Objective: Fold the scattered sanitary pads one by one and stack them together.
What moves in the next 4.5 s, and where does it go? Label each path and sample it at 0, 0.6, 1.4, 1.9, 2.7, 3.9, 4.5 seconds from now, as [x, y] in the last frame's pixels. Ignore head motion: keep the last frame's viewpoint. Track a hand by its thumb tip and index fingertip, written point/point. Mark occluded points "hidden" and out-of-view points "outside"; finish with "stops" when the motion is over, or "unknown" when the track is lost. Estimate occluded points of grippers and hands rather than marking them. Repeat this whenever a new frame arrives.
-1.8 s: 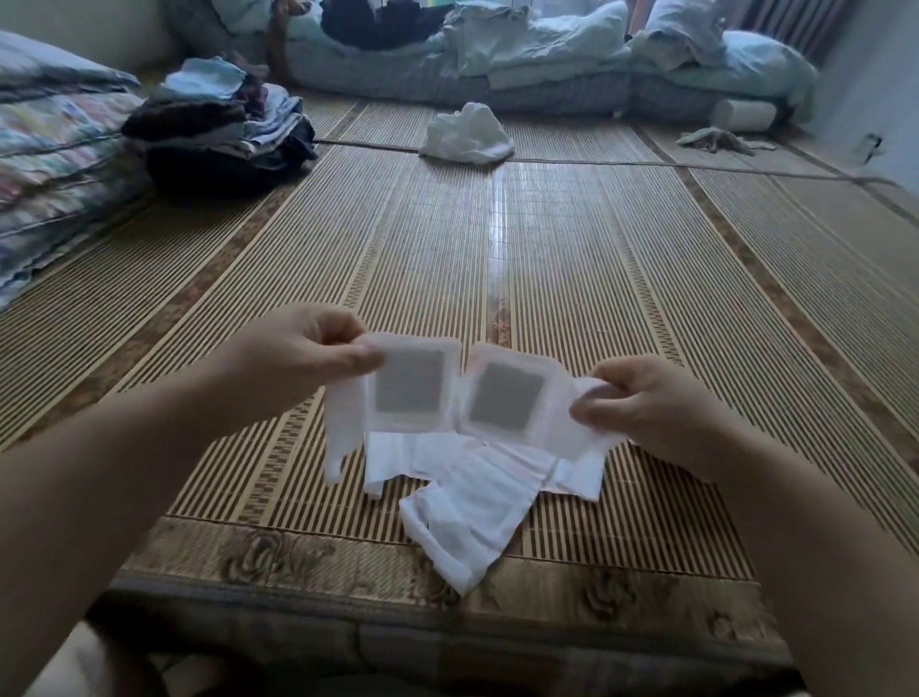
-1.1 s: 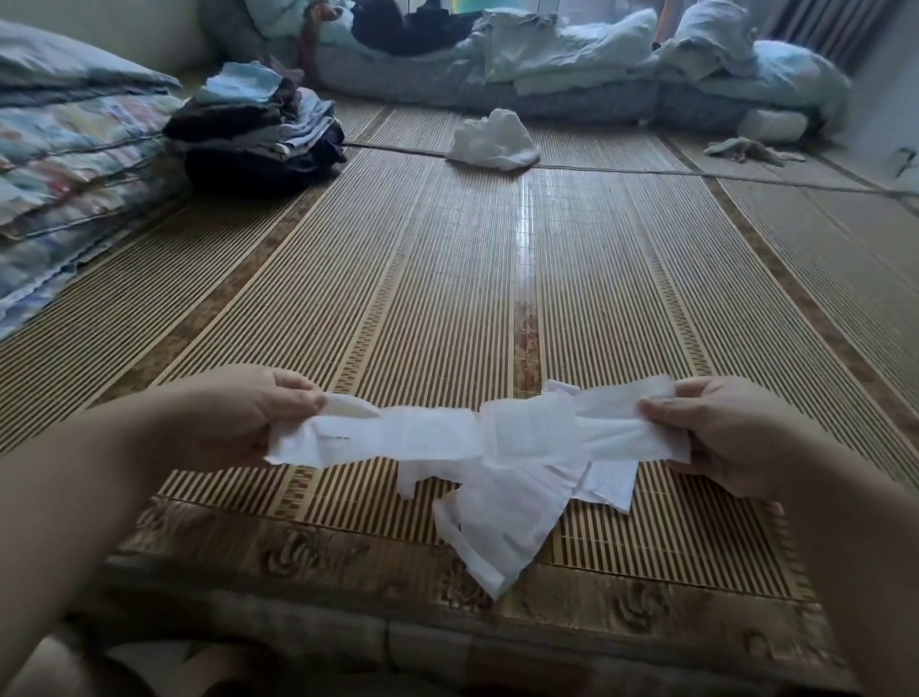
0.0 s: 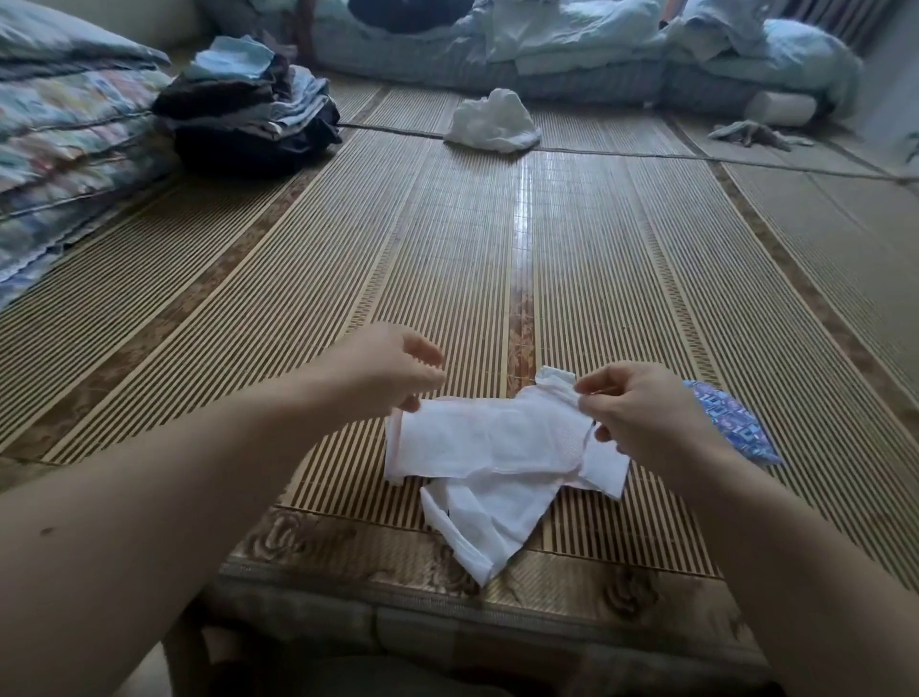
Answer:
white and pink pad with side flaps: [488, 437] [477, 437] [468, 437] [504, 404] [564, 368] [735, 417] [735, 417]
white and pink pad with side flaps: [492, 512] [492, 512] [492, 512] [492, 512] [492, 512] [511, 472] [505, 481]
left hand: [446, 376]/[449, 365] [411, 439]/[393, 438] [382, 432]/[384, 437] [509, 376]/[511, 385] [504, 357]/[520, 365] [504, 497]/[462, 481] [490, 466]/[526, 457]
right hand: [581, 394]/[569, 389] [534, 444]/[583, 461] [552, 437]/[568, 409] [502, 376]/[502, 370] [592, 378]/[582, 386] [535, 432]/[509, 389] [524, 486]/[479, 405]

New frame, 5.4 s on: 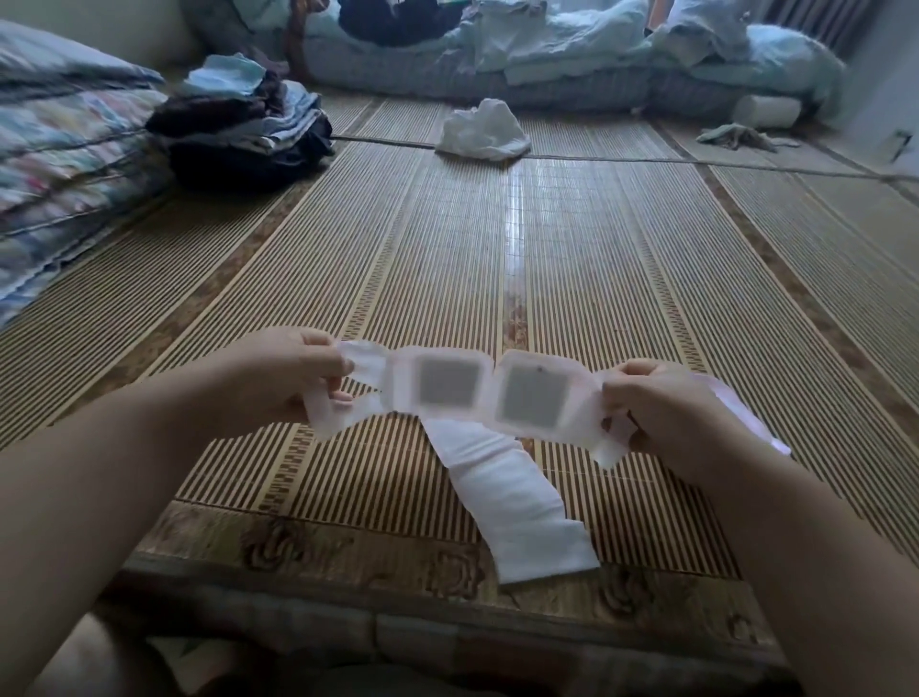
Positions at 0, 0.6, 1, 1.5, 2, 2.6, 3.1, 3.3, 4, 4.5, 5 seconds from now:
white and pink pad with side flaps: [491, 391] [450, 428] [445, 433] [454, 435] [455, 432] [476, 385] [485, 391] [480, 388] [648, 334] [721, 403] [724, 409]
white and pink pad with side flaps: [495, 481] [495, 481] [495, 481] [495, 481] [495, 481] [495, 481] [495, 481] [495, 481] [495, 481] [495, 481] [534, 471]
left hand: [353, 376]/[352, 385] [313, 405]/[306, 422] [384, 377]/[379, 395] [445, 369]/[435, 391] [394, 436]/[375, 438] [450, 376]/[458, 385] [481, 390]/[502, 395] [479, 393]/[501, 399] [505, 379]/[505, 382] [513, 426]/[511, 422] [513, 528]/[526, 455]
right hand: [596, 402]/[585, 398] [606, 387]/[613, 392] [499, 390]/[502, 400] [501, 409]/[479, 394] [514, 447]/[549, 462] [519, 359]/[537, 339] [477, 399]/[478, 386] [474, 401]/[475, 398] [649, 350]/[647, 329] [725, 399]/[761, 367] [540, 537]/[523, 481]

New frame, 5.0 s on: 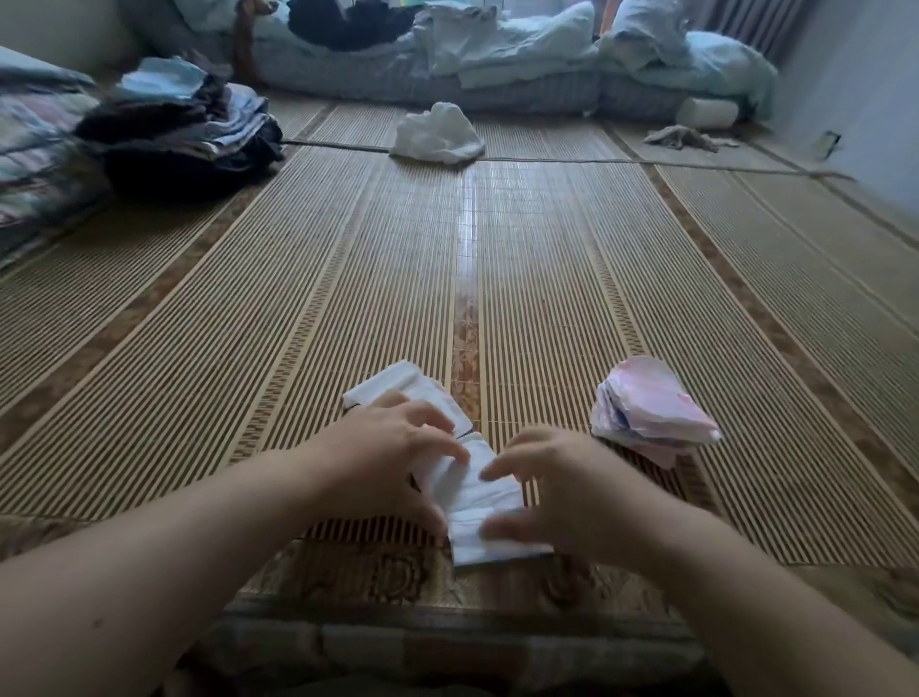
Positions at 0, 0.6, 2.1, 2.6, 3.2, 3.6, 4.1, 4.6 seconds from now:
white and pink pad with side flaps: [462, 467] [412, 445] [413, 456] [401, 429] [425, 431] [421, 432] [431, 433] [431, 434]
left hand: [457, 525]/[474, 452] [375, 432]/[326, 399] [254, 436]/[268, 448] [310, 438]/[275, 433] [264, 416]/[262, 432] [326, 393]/[328, 404] [406, 388]/[416, 380] [373, 430]/[349, 436]
right hand: [479, 532]/[466, 478] [534, 440]/[520, 449] [519, 446]/[523, 445] [505, 423]/[516, 396] [544, 395]/[564, 340] [441, 406]/[457, 354] [494, 403]/[474, 367] [493, 437]/[516, 446]

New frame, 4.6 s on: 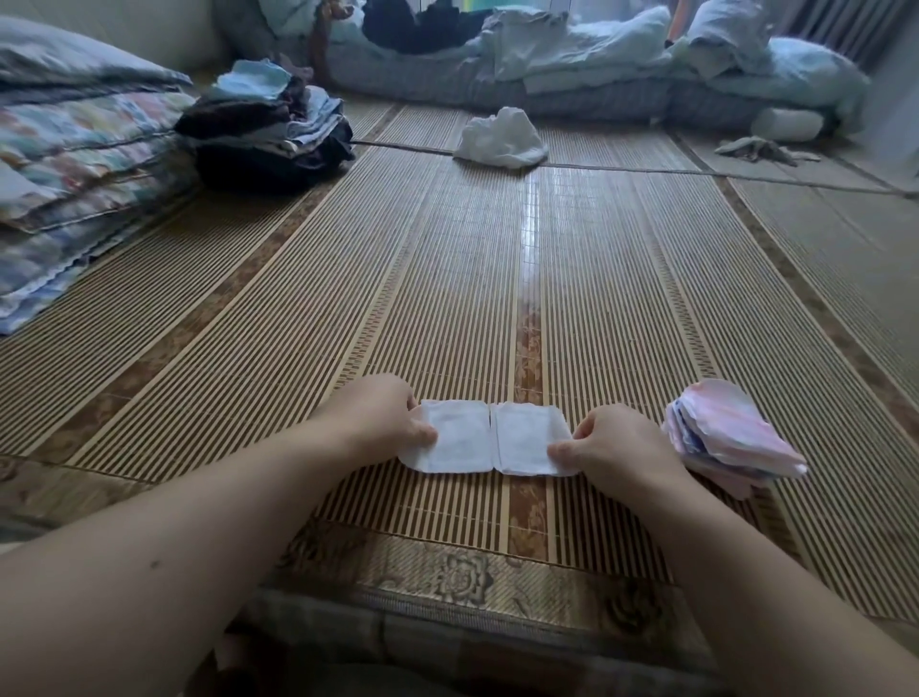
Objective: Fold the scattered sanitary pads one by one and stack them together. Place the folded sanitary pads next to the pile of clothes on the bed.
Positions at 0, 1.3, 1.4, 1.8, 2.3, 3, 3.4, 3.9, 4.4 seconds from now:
white and pink pad with side flaps: [492, 438] [530, 406] [571, 390] [741, 399] hidden hidden hidden hidden hidden
stack of folded pink and blue pads: [731, 438] [731, 438] [731, 438] [731, 438] [727, 436] [705, 411] [645, 429] [615, 450] [605, 447]
left hand: [438, 429]/[415, 433] [515, 373]/[534, 381] [527, 358]/[552, 371] [595, 457]/[603, 455] [728, 414]/[688, 430] [713, 439]/[645, 375] [653, 477]/[628, 364] [609, 496]/[593, 381] [605, 490]/[592, 404]
right hand: [556, 448]/[578, 459] [523, 409]/[535, 398] [577, 374]/[585, 389] [758, 385]/[777, 369] [760, 389]/[774, 420] [697, 415]/[730, 374] [621, 486]/[661, 358] [594, 511]/[671, 369] [600, 480]/[618, 383]

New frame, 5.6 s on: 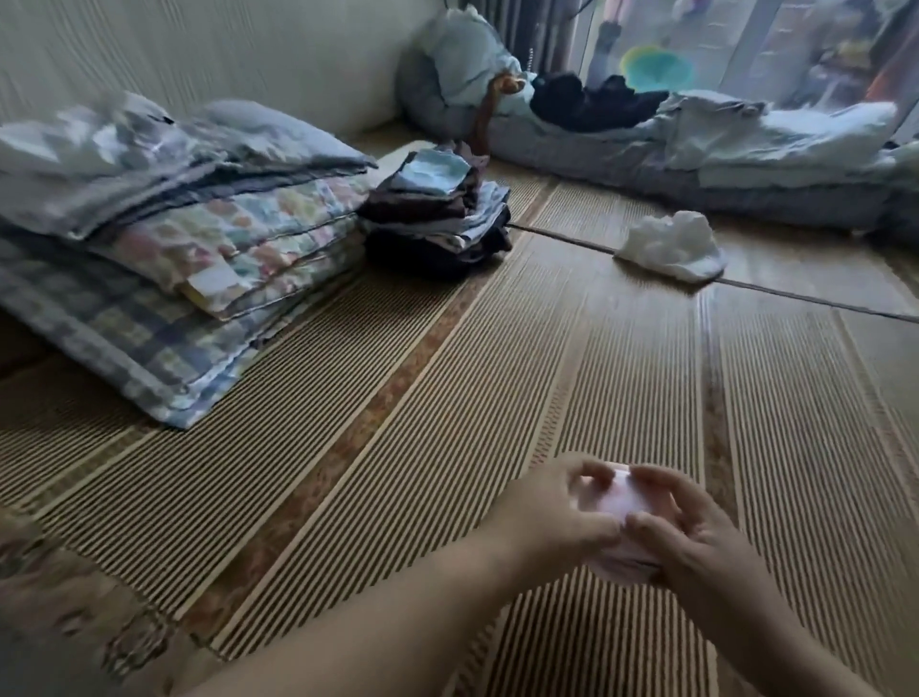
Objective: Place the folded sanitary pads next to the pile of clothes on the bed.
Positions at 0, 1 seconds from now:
stack of folded pink and blue pads: [623, 520] [151, 168]
left hand: [621, 519]/[617, 469] [123, 183]/[154, 155]
right hand: [620, 514]/[622, 473] [98, 153]/[138, 132]

